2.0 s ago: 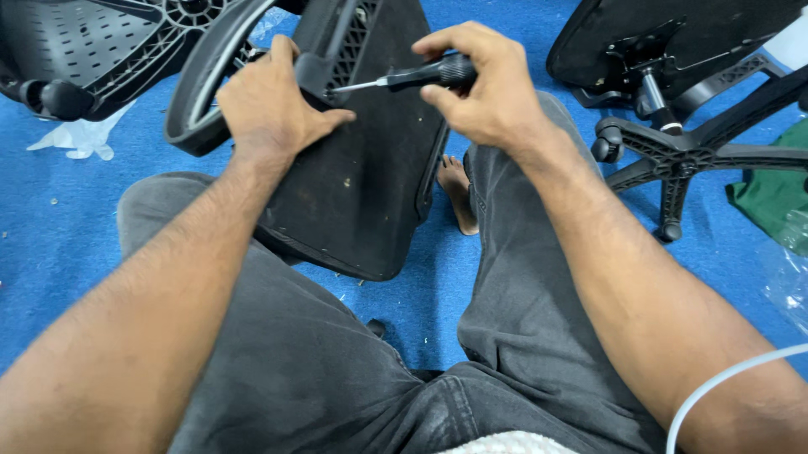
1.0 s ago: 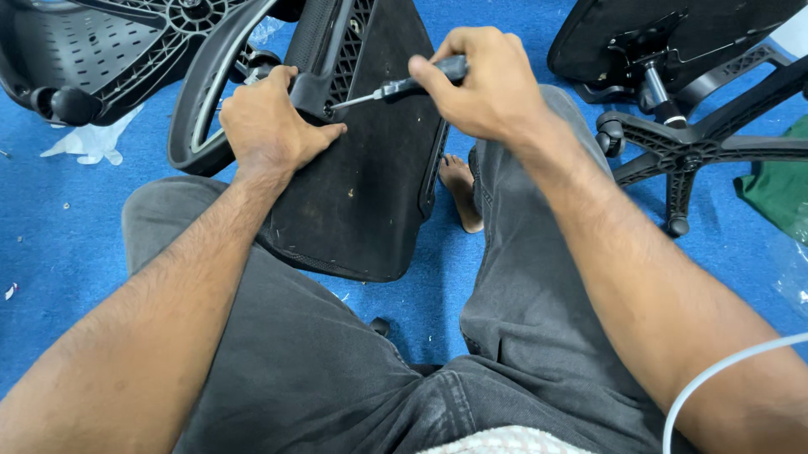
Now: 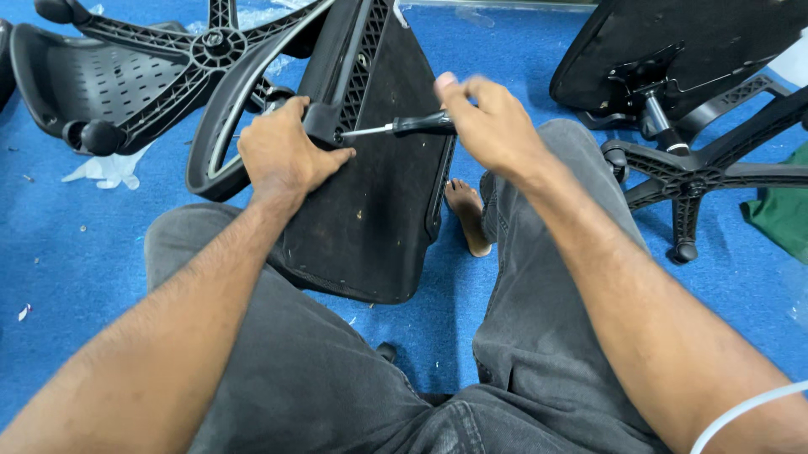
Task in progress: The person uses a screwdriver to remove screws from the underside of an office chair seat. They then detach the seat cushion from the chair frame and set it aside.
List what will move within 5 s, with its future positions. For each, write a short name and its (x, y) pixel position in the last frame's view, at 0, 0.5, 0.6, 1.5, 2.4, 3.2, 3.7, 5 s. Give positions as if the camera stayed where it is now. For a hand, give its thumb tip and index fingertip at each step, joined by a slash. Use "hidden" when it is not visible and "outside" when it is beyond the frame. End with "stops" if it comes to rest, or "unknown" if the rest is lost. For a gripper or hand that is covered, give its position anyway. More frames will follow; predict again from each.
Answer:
black-handled screwdriver: (414, 125) (416, 152) (419, 138) (426, 141) (420, 144) (402, 144) (402, 136) (408, 136)
black office chair seat with armrests: (366, 169) (368, 167) (368, 166) (364, 174) (363, 171) (350, 175) stops
left hand: (350, 155)/(303, 102) (349, 153)/(302, 103) (350, 152)/(303, 104) (357, 162)/(317, 111) (349, 163)/(304, 110) (339, 157)/(295, 106) (341, 158)/(296, 107) (342, 151)/(301, 97)
right hand: (437, 94)/(451, 109) (434, 135)/(438, 163) (433, 149)/(439, 140) (446, 147)/(449, 127) (440, 139)/(454, 141) (418, 150)/(422, 138) (425, 156)/(429, 135) (422, 145)/(428, 136)

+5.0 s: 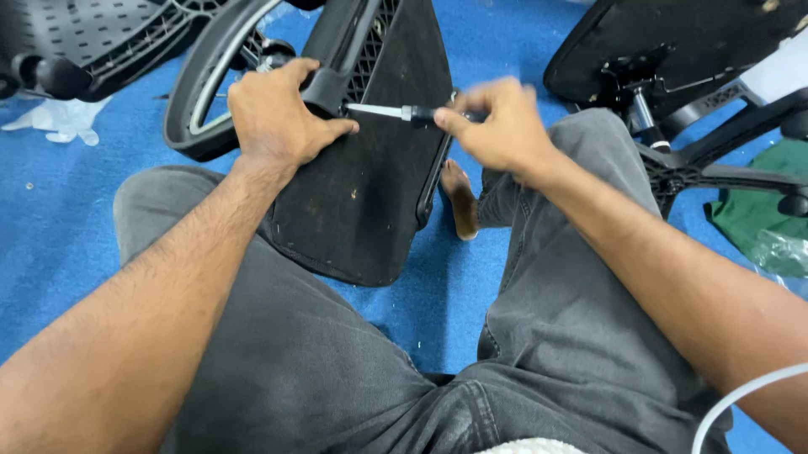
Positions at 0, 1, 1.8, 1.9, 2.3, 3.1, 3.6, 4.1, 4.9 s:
left hand: (351, 127)/(313, 65) (350, 125)/(306, 67) (359, 130)/(295, 45) (357, 132)/(300, 57) (353, 126)/(305, 60) (350, 130)/(302, 39) (363, 117)/(292, 50) (360, 124)/(292, 88) (363, 133)/(300, 86)
right hand: (437, 126)/(443, 116) (442, 130)/(456, 108) (443, 123)/(453, 97) (442, 123)/(453, 97) (444, 121)/(453, 92) (431, 126)/(436, 98) (437, 121)/(439, 91) (444, 121)/(443, 92) (451, 132)/(450, 101)

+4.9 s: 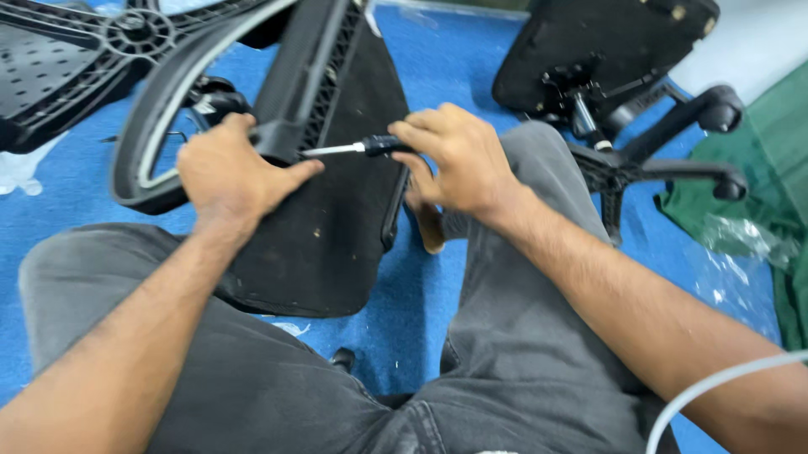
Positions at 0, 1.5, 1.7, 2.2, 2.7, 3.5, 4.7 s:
black-handled screwdriver: (376, 146) (373, 177) (373, 147) (365, 155) (372, 158) (379, 155) (376, 162)
right hand: (399, 162)/(395, 134) (393, 176)/(400, 183) (390, 174)/(397, 156) (382, 175)/(387, 159) (386, 170)/(390, 167) (399, 143)/(404, 145) (390, 170)/(397, 153)

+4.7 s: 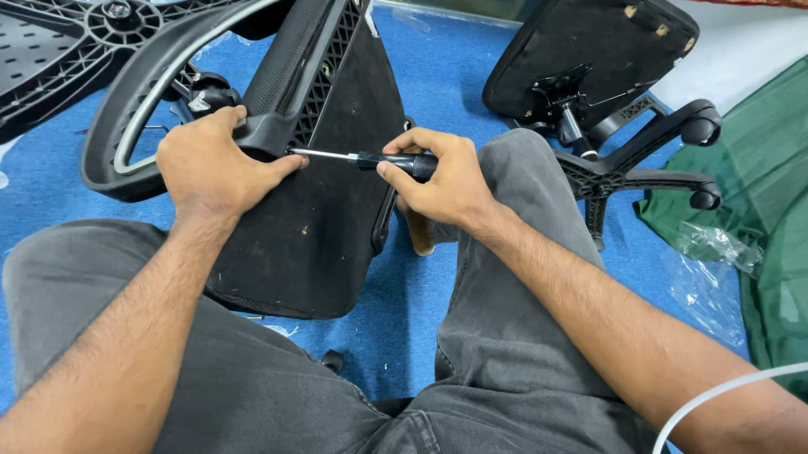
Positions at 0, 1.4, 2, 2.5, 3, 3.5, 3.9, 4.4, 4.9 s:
black-handled screwdriver: (371, 160) (365, 151) (361, 155) (364, 146) (376, 153) (377, 159) (372, 177) (370, 169) (377, 158)
left hand: (301, 163)/(241, 113) (293, 158)/(230, 113) (295, 174)/(239, 104) (295, 174)/(244, 102) (300, 171)/(251, 104) (302, 166)/(250, 98) (300, 164)/(252, 106) (304, 167)/(255, 104) (305, 166)/(258, 106)
right hand: (385, 169)/(393, 152) (382, 166)/(386, 141) (383, 157)/(389, 143) (386, 164)/(390, 146) (399, 170)/(402, 151) (402, 170)/(401, 163) (382, 182)/(383, 187) (388, 189)/(393, 177) (399, 172)/(404, 163)

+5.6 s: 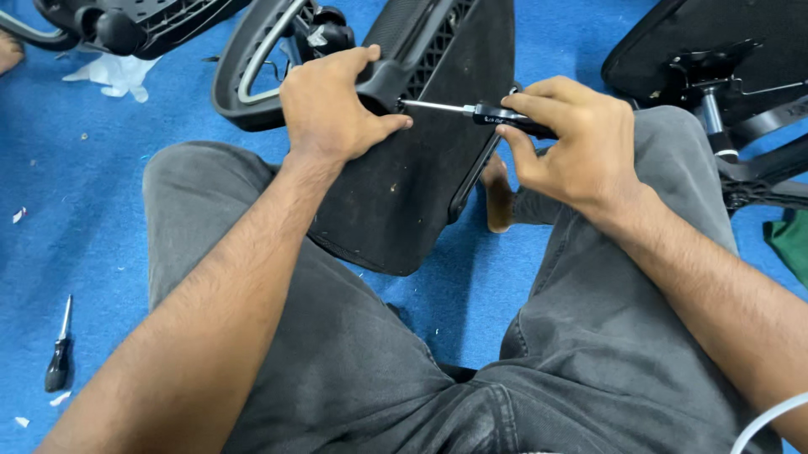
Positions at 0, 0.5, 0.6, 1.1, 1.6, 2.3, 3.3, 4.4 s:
black-handled screwdriver: (486, 115) (475, 130) (479, 117) (484, 151) (482, 152) (477, 146) (483, 135) (469, 130)
left hand: (405, 123)/(372, 52) (399, 120)/(364, 52) (399, 120)/(362, 51) (406, 133)/(376, 69) (403, 134)/(374, 67) (404, 135)/(374, 67) (394, 115)/(369, 67) (377, 108)/(349, 64)
right hand: (504, 133)/(512, 125) (495, 133)/(494, 143) (502, 132)/(507, 131) (510, 131)/(511, 154) (496, 142)/(493, 154) (496, 152)/(493, 148) (502, 152)/(506, 130) (482, 144)/(495, 118)

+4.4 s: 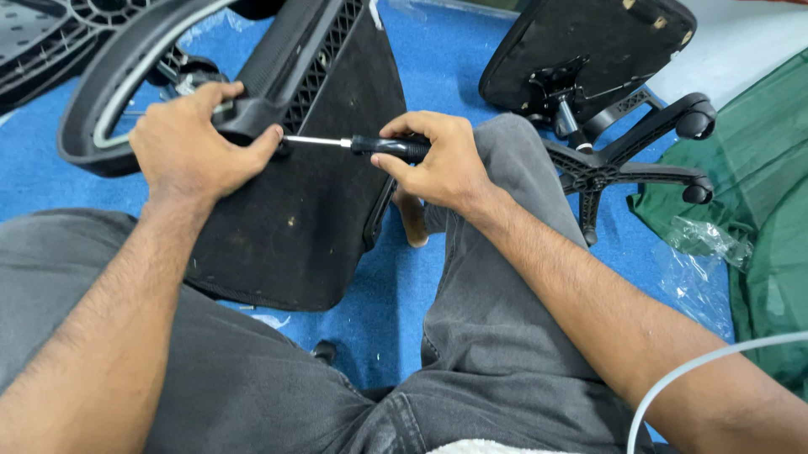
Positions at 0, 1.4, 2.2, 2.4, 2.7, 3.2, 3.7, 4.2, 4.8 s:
left hand: (272, 131)/(235, 89) (251, 123)/(203, 81) (289, 150)/(230, 100) (289, 152)/(231, 95) (286, 151)/(236, 96) (293, 146)/(239, 89) (294, 147)/(242, 92) (298, 150)/(249, 97) (301, 151)/(251, 95)
right hand: (379, 157)/(388, 132) (380, 155)/(388, 136) (372, 166)/(379, 159) (379, 163)/(376, 137) (369, 151)/(369, 135) (372, 156)/(378, 149) (374, 167)/(381, 165) (383, 161)/(388, 173) (392, 158)/(391, 133)

